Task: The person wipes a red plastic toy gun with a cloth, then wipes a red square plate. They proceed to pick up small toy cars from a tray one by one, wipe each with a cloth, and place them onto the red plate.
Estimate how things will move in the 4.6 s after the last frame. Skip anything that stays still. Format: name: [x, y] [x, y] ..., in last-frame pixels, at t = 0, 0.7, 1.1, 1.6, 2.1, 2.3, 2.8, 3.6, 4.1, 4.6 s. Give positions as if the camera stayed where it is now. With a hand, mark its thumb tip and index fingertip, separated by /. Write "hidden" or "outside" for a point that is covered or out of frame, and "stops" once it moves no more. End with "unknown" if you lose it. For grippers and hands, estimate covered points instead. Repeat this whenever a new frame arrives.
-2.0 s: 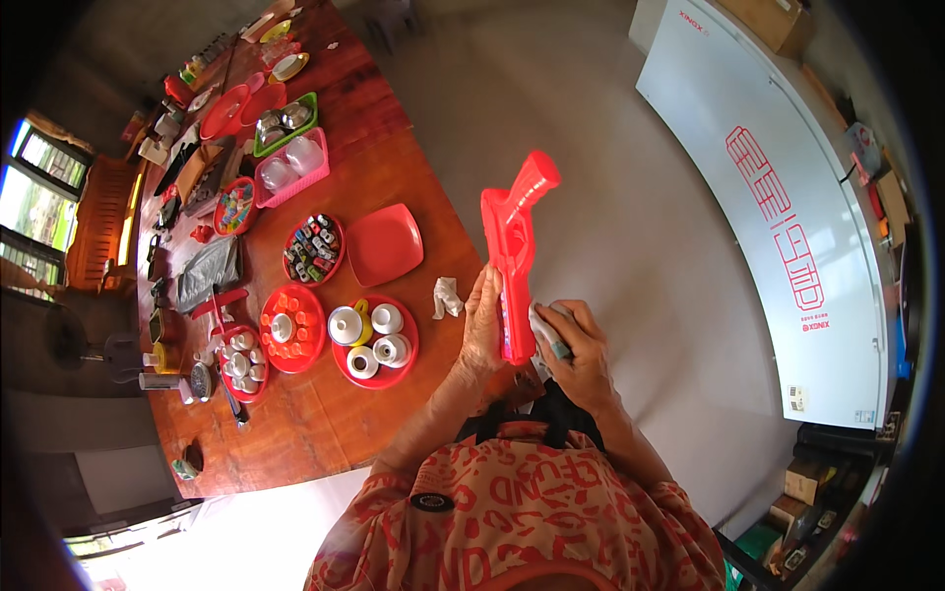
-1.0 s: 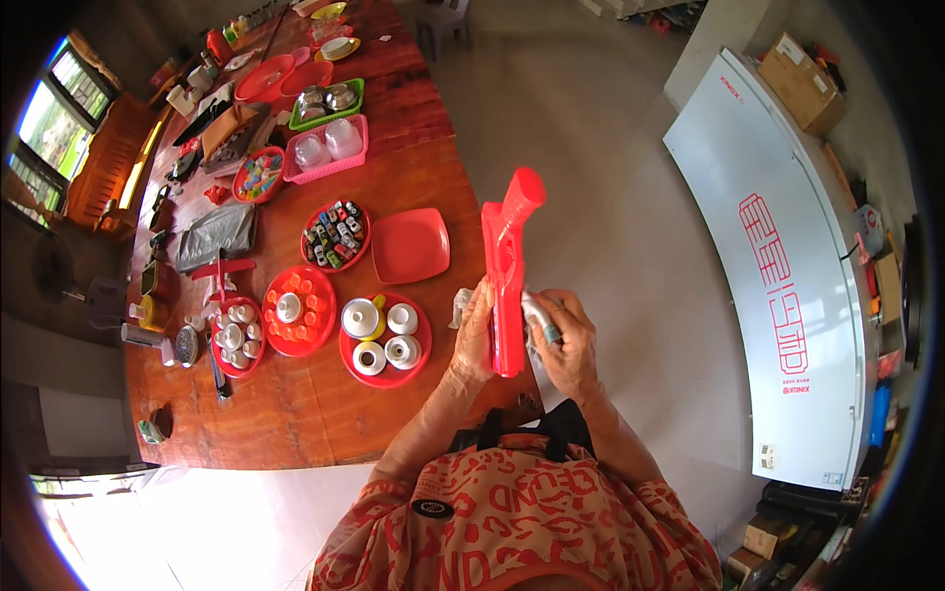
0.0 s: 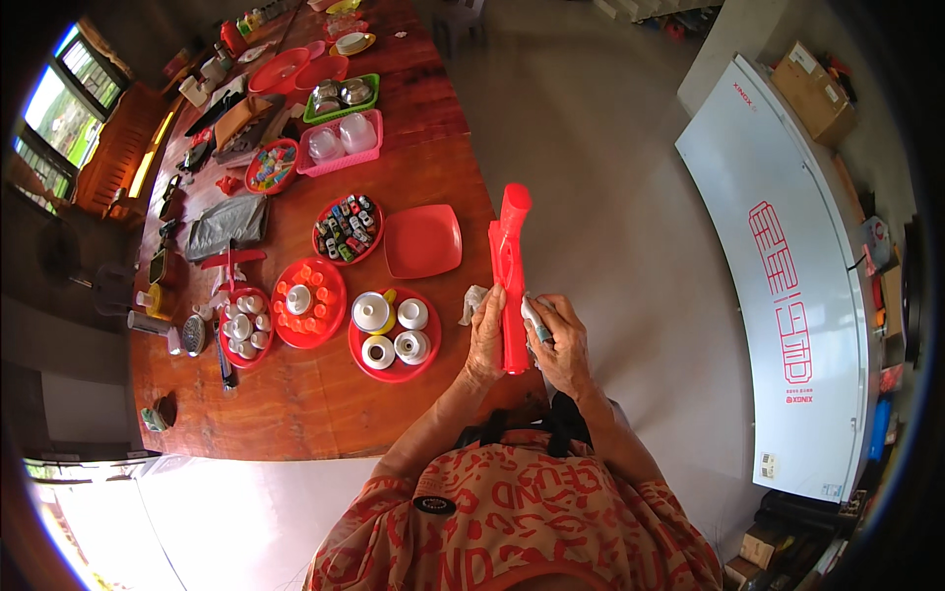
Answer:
red plastic toy gun: [509, 272] [515, 274] [559, 288] [602, 291] [606, 316] [596, 318] [583, 315] [541, 273] [501, 269] [468, 262]
grey-green wiping cloth: [536, 322] [541, 342] [582, 333] [686, 478] [584, 502] hidden hidden hidden hidden [650, 229]
purple plastic chair: hidden [634, 446] [634, 446] [634, 446] [634, 446] [634, 446] [634, 446] [684, 366] [671, 256] [581, 190]
left hand: [492, 287]/[511, 284] [513, 286]/[525, 290] [559, 309]/[569, 308] [594, 306]/[613, 305] [606, 354]/[610, 346] [597, 352]/[600, 344] [589, 346]/[591, 342] [570, 279]/[563, 280] [520, 265]/[525, 269] [487, 251]/[486, 259]
right hand: [526, 321]/[527, 295] [538, 347]/[538, 320] [577, 333]/[581, 312] [684, 469]/[695, 465] [612, 495]/[595, 498] [599, 440]/[582, 444] [595, 417]/[580, 423] [659, 374]/[666, 366] [709, 308]/[705, 294] [664, 240]/[653, 231]

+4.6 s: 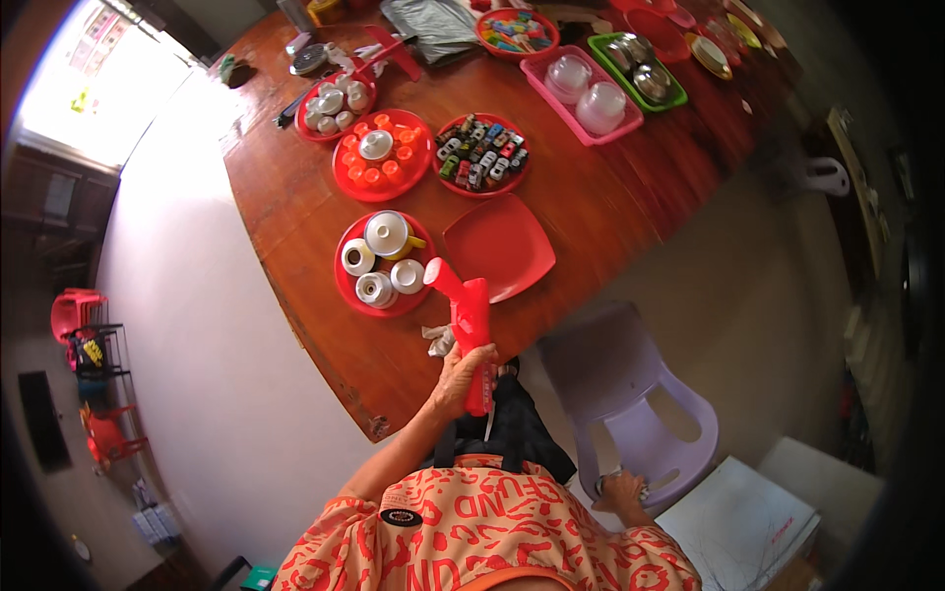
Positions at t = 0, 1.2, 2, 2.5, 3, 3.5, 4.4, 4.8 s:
red plastic toy gun: [471, 328] [498, 283] [575, 224] [587, 219] [577, 222] [585, 228] [601, 247] [612, 251]
grey-green wiping cloth: [608, 486] hidden hidden [645, 237] [588, 183] [595, 192] [617, 211] [622, 212]
purple plastic chair: [628, 406] [635, 420] [652, 408] hidden hidden hidden hidden hidden
left hand: [490, 347]/[486, 345] [522, 306]/[512, 303] [576, 231]/[587, 241] [597, 236]/[595, 229] [595, 242]/[576, 219] [598, 248]/[579, 220] [611, 256]/[594, 226] [625, 269]/[609, 236]
right hand: [597, 506]/[607, 488] [606, 475]/[614, 471] [628, 481]/[634, 481] [655, 248]/[657, 235] [581, 177]/[579, 169] [574, 179]/[577, 179] [614, 218]/[619, 186] [629, 204]/[621, 193]

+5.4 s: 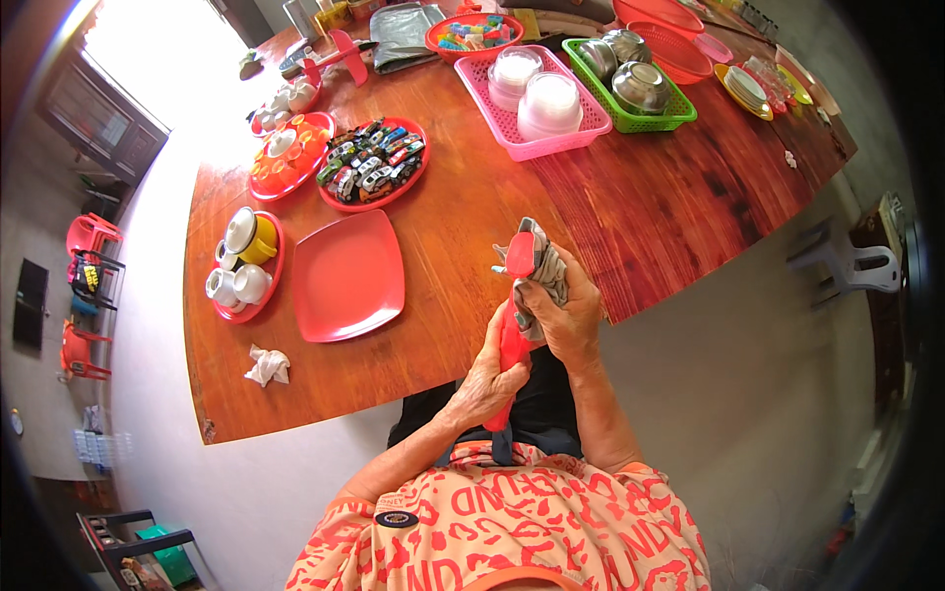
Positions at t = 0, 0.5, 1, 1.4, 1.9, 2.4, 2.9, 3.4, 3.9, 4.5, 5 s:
red plastic toy gun: [514, 325] [525, 329] [484, 325] [473, 299] [481, 315] [482, 318] [491, 304] [469, 328] [468, 307] [460, 309] [451, 301]
grey-green wiping cloth: [540, 276] [552, 264] [514, 355] [489, 307] [502, 303] [493, 267] [480, 326] [473, 272] [485, 364] [451, 312] [465, 303]
left hand: [525, 365]/[508, 300] [540, 374]/[524, 314] [504, 371]/[474, 303] [490, 364]/[440, 302] [507, 363]/[477, 303] [515, 368]/[482, 315] [453, 337]/[486, 321] [443, 329]/[461, 300] [412, 327]/[458, 299] [423, 323]/[459, 289] [421, 315]/[449, 281]
right hand: [526, 276]/[536, 247] [554, 277]/[561, 243] [523, 358]/[508, 341] [488, 326]/[477, 303] [508, 318]/[498, 299] [491, 297]/[487, 261] [487, 378]/[465, 348] [471, 319]/[456, 278] [484, 416]/[458, 388] [458, 310]/[443, 288] [467, 317]/[474, 277]

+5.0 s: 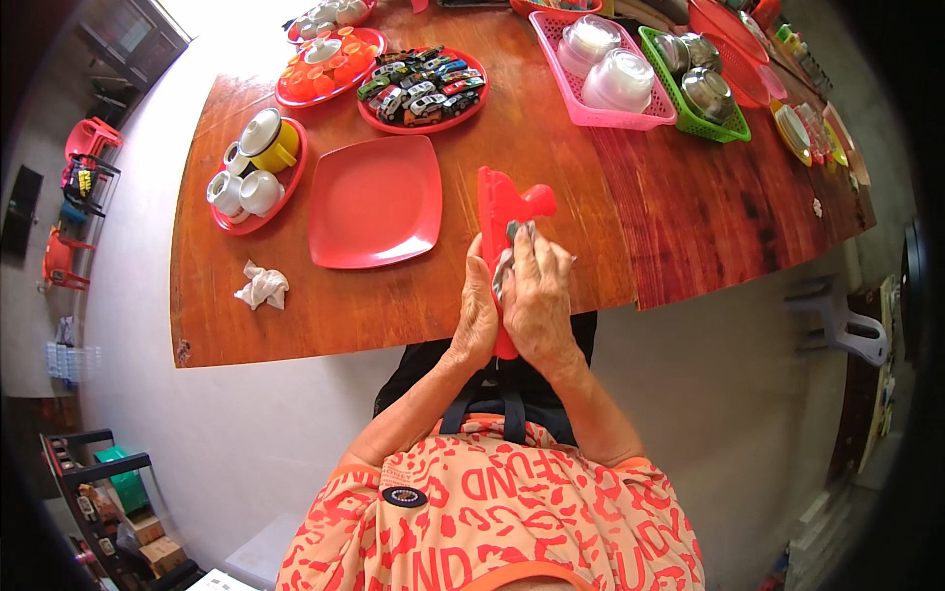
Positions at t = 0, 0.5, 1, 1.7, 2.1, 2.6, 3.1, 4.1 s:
red plastic toy gun: [496, 248] [481, 223] [488, 226] [502, 246] [511, 256] [512, 277] [503, 285] [498, 282]
grey-green wiping cloth: [509, 254] [540, 355] [522, 315] [536, 303] [537, 283] [545, 252] [531, 264] [512, 291]
left hand: [467, 257]/[493, 227] [468, 236]/[475, 225] [469, 246]/[473, 227] [507, 267]/[490, 251] [506, 270]/[523, 260] [524, 310]/[528, 285] [530, 324]/[532, 310] [515, 323]/[517, 294]
right hand: [508, 270]/[526, 229] [537, 351]/[538, 321] [507, 322]/[526, 281] [522, 293]/[526, 280] [531, 281]/[539, 259] [538, 245]/[543, 229] [529, 268]/[528, 246] [518, 327]/[520, 275]

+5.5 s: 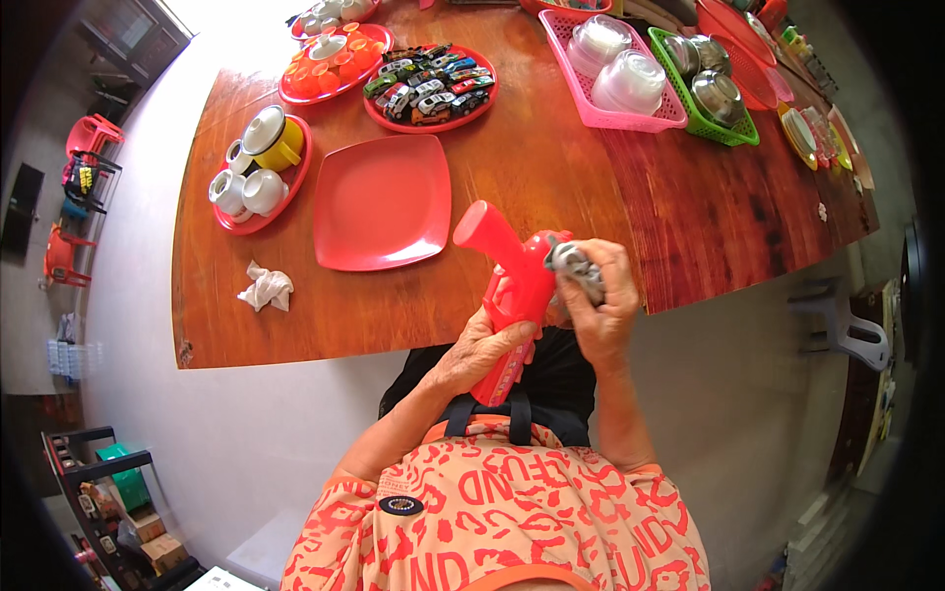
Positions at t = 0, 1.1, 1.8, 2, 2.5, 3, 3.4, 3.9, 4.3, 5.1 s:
red plastic toy gun: [515, 293] [544, 251] [540, 270] [532, 273] [540, 287] [525, 273] [529, 281] [527, 280] [534, 268] [533, 255]
grey-green wiping cloth: [576, 270] [606, 301] [611, 288] [652, 252] [581, 240] [553, 277] [542, 266] [530, 292] [522, 293] [497, 352]
left hand: [533, 323]/[534, 306] [513, 297]/[517, 228] [522, 309]/[521, 284] [527, 315]/[525, 283] [537, 336]/[528, 285] [533, 316]/[520, 265] [537, 333]/[527, 268] [518, 328]/[522, 271] [506, 312]/[521, 274] [456, 272]/[521, 255]
right hand: [557, 281]/[574, 247] [604, 274]/[614, 236] [622, 249]/[613, 234] [645, 249]/[660, 233] [575, 251]/[582, 218] [539, 295]/[546, 248] [542, 279]/[541, 242] [542, 330]/[528, 267] [535, 316]/[527, 282] [507, 372]/[484, 340]

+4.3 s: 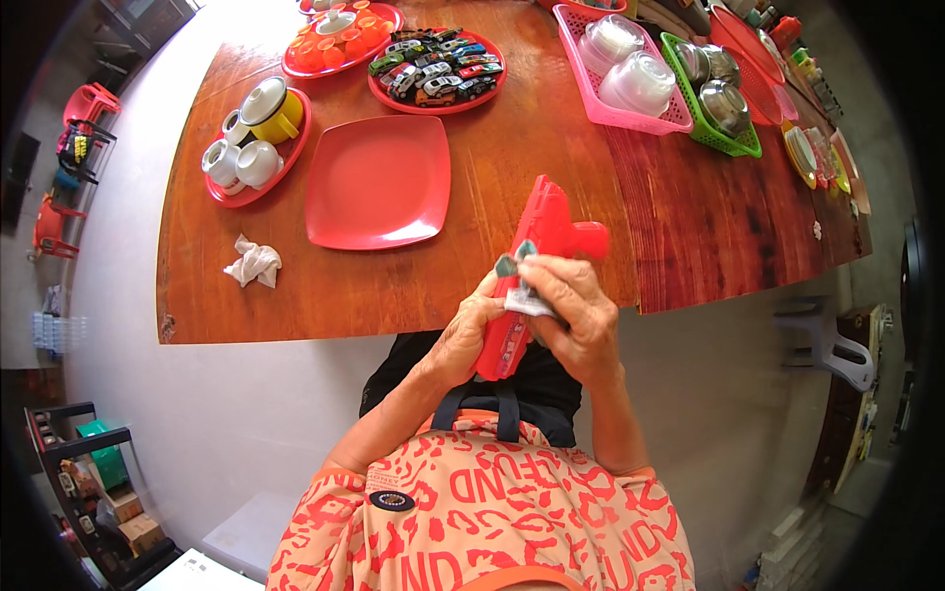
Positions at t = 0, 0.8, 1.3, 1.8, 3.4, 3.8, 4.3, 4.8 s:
red plastic toy gun: [534, 259] [535, 244] [525, 268] [513, 236] [503, 263] [503, 263] [500, 312] [502, 309]
grey-green wiping cloth: [523, 282] [492, 340] [531, 217] [484, 338] [537, 328] [517, 297] [510, 270] [510, 244]
left hand: [504, 301]/[520, 264] [457, 255]/[522, 244] [477, 255]/[522, 243] [439, 238]/[501, 230] [463, 230]/[511, 240] [473, 246]/[527, 257] [475, 265]/[516, 260] [476, 269]/[512, 258]
right hand: [533, 307]/[529, 270] [500, 362]/[481, 327] [537, 236]/[531, 202] [487, 356]/[472, 325] [518, 336]/[538, 300] [524, 326]/[531, 262] [508, 275]/[510, 236] [514, 274]/[507, 225]

